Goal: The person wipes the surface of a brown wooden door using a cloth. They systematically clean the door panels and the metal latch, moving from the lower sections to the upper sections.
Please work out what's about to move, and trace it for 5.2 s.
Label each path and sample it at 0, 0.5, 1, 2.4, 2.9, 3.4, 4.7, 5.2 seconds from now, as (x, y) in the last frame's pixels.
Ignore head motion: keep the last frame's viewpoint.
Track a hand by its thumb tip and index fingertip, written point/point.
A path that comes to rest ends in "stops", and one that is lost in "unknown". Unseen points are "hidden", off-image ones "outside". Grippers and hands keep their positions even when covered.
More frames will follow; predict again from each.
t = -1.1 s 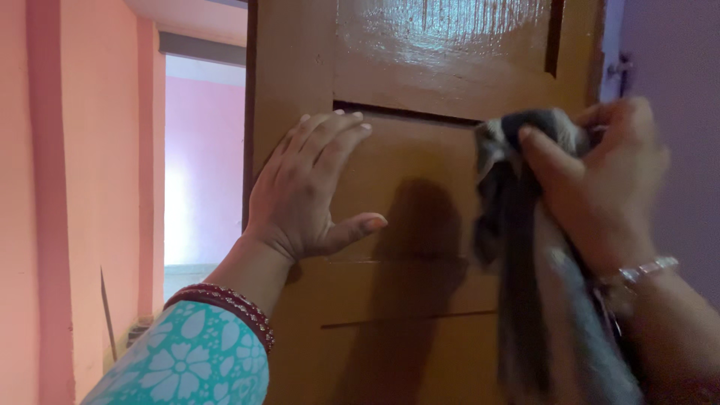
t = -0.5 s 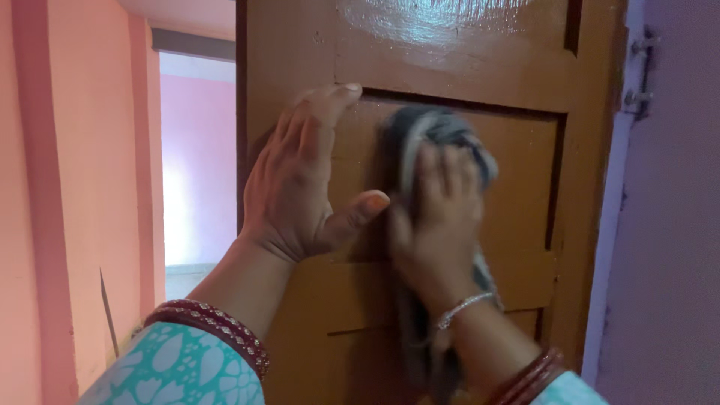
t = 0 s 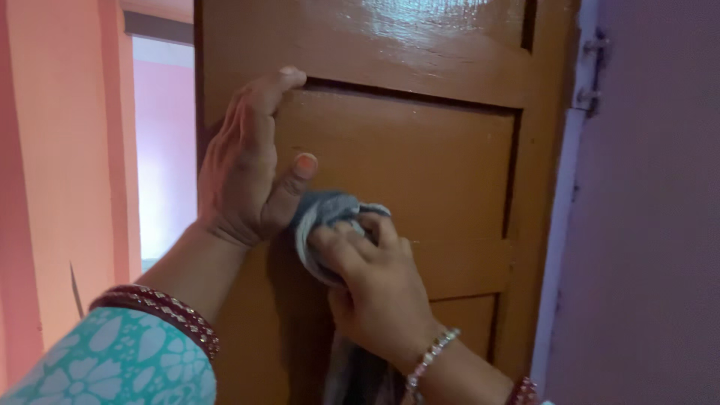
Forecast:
dark grey and white cloth: (338, 236) (499, 222) (331, 166) (460, 236) (419, 325) (565, 367) (459, 384) outside
left hand: (321, 155)/(292, 83) (316, 155)/(281, 92) (317, 168)/(277, 89) (342, 198)/(296, 166) unknown
right hand: (339, 278)/(313, 225) (510, 240)/(526, 203) (324, 180)/(318, 148) (468, 257)/(484, 211) (438, 332)/(452, 320) (556, 386)/(627, 369) outside/(478, 379) outside

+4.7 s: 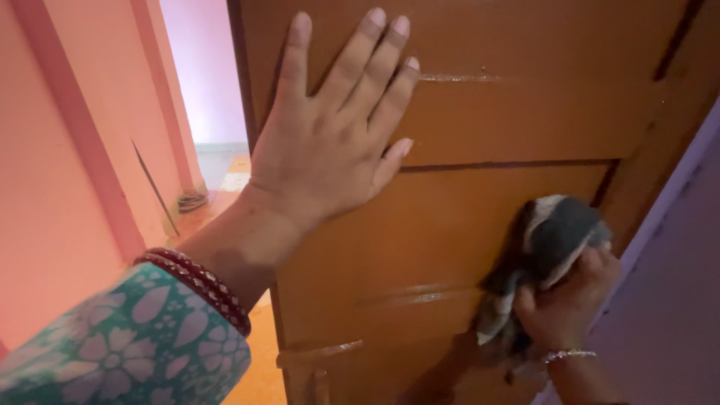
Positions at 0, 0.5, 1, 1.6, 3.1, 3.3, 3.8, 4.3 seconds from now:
dark grey and white cloth: (546, 247) (387, 293) (525, 285) (616, 115) (422, 268) (425, 274) (524, 302) (499, 374)
left hand: (407, 142)/(399, 65) (393, 136)/(389, 63) (397, 154)/(361, 58) (396, 97)/outside (369, 115)/(357, 33) (367, 129)/(348, 48) (364, 247)/(370, 199) (356, 263)/(376, 245)
right hand: (534, 278)/(574, 243) (385, 341)/(368, 314) (535, 299)/(540, 270) (583, 140)/(657, 99) (402, 310)/(397, 284) (407, 320)/(406, 305) (505, 330)/(515, 297) (472, 384)/(529, 376)

